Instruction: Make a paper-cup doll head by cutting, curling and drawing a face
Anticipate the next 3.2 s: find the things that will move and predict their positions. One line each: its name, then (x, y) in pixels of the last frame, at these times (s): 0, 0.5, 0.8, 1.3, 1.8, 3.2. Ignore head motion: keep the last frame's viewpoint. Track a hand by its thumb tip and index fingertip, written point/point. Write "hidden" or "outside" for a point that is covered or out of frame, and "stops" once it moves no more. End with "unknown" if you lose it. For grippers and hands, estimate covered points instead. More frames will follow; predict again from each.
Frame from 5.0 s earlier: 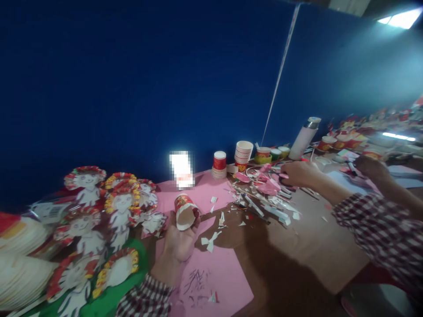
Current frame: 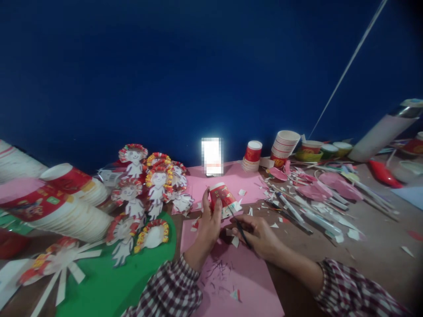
left hand: (218, 200)/(206, 189) (218, 200)/(208, 189) (222, 201)/(212, 189) (222, 201)/(212, 189) (221, 201)/(211, 190) (211, 196)/(212, 200)

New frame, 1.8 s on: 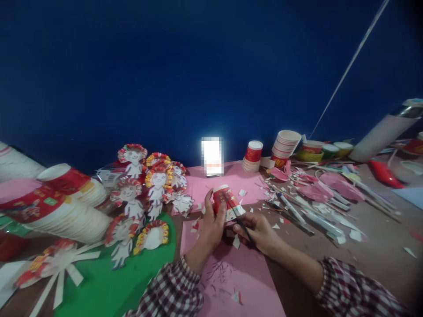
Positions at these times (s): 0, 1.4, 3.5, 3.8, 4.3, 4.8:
red and white paper cup: (227, 202) (218, 197) (213, 192) (215, 191) (218, 193) (221, 194)
left hand: (221, 202)/(212, 190) (212, 197)/(212, 201) (205, 193)/(214, 196) (208, 193)/(212, 197) unknown
right hand: (231, 226)/(230, 225) (231, 232)/(229, 227) (233, 241)/(230, 235) (234, 236)/(230, 228) (236, 234)/(234, 228) (238, 234)/(235, 227)

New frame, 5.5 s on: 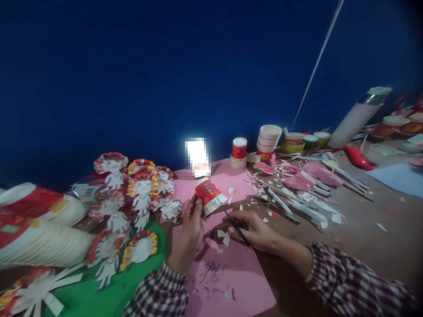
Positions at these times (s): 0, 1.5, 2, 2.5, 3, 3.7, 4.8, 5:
red and white paper cup: (210, 195) (210, 196) (210, 196) (215, 198) (215, 198) (220, 200) stops
left hand: (201, 199)/(200, 192) (203, 199)/(200, 192) (202, 200)/(196, 191) (206, 201)/(197, 190) (206, 201)/(198, 191) (211, 202)/(202, 189) stops
right hand: (226, 233)/(223, 226) (223, 234)/(227, 235) (223, 233)/(228, 235) (225, 230)/(225, 230) (223, 230)/(225, 228) (222, 226)/(228, 227) stops

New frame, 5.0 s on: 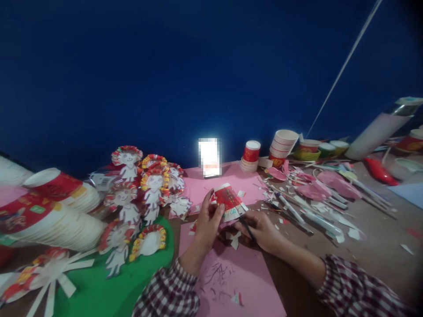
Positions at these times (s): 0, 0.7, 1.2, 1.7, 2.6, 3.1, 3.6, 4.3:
red and white paper cup: (229, 202) (209, 193) (214, 195) (219, 196) (219, 197) (222, 198) (223, 198) (228, 201)
black-handled scissors: (245, 223) (239, 227) (241, 232) (243, 233) (242, 231) (242, 230) (242, 228) (242, 226)
left hand: (222, 204)/(212, 190) (203, 195)/(207, 197) (207, 197)/(205, 192) (213, 199)/(204, 190) (213, 199)/(206, 192) (216, 200)/(206, 190) (218, 201)/(208, 191) (222, 204)/(209, 190)
right hand: (233, 228)/(239, 229) (233, 239)/(229, 232) (233, 243)/(227, 235) (234, 239)/(228, 232) (234, 236)/(231, 235) (233, 235)/(230, 233) (233, 231)/(233, 233) (231, 230)/(236, 231)

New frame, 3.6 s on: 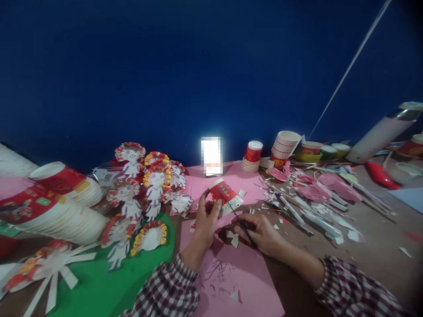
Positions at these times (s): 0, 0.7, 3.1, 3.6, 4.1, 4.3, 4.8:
red and white paper cup: (225, 196) (229, 199) (229, 200) (220, 192) (214, 190) (216, 191) (224, 194)
left hand: (220, 199)/(209, 189) (223, 202)/(211, 188) (225, 203)/(213, 189) (213, 197)/(202, 187) (208, 196)/(197, 186) (211, 196)/(198, 185) (218, 199)/(205, 186)
right hand: (233, 229)/(234, 231) (232, 228)/(237, 230) (231, 227)/(237, 227) (233, 230)/(232, 226) (239, 233)/(232, 229) stops

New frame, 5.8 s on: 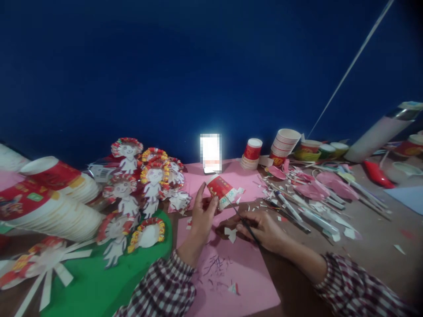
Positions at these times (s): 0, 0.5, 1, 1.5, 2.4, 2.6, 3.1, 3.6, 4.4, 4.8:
red and white paper cup: (223, 192) (227, 194) (227, 194) (232, 197) (233, 198) (232, 197) (223, 189) (213, 189) (219, 190) (222, 191)
left hand: (217, 196)/(205, 184) (223, 199)/(210, 185) (222, 199)/(209, 184) (225, 203)/(214, 186) (227, 204)/(216, 186) (227, 204)/(216, 186) (212, 194)/(207, 185) (209, 192)/(200, 186) (212, 193)/(208, 186) (217, 196)/(209, 186)
right hand: (235, 229)/(232, 228) (235, 227)/(232, 225) (235, 225)/(234, 227) (233, 222)/(239, 227) (234, 221)/(241, 223) (234, 221)/(240, 223) (236, 232)/(229, 228) (242, 232)/(235, 227) stops

